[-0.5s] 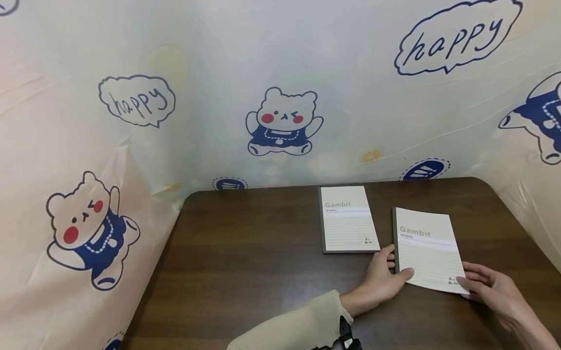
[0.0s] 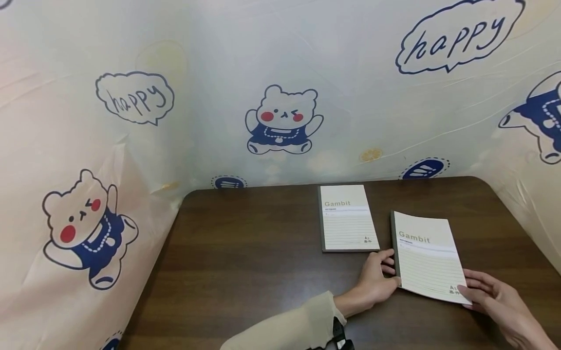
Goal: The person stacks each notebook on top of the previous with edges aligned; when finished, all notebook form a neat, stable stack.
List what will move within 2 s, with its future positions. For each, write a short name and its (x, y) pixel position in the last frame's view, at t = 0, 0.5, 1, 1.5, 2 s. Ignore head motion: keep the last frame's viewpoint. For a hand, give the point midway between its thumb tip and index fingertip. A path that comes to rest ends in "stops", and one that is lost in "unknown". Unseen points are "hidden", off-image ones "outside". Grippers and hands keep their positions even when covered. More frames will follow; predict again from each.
cream Gambit notebook with gray spine: (429, 257) (411, 245) (377, 231) (352, 217) (347, 216)
left hand: (391, 265) (372, 257) (341, 246) (319, 234) (317, 233)
right hand: (452, 278) (432, 269) (396, 251) (369, 233) (366, 231)

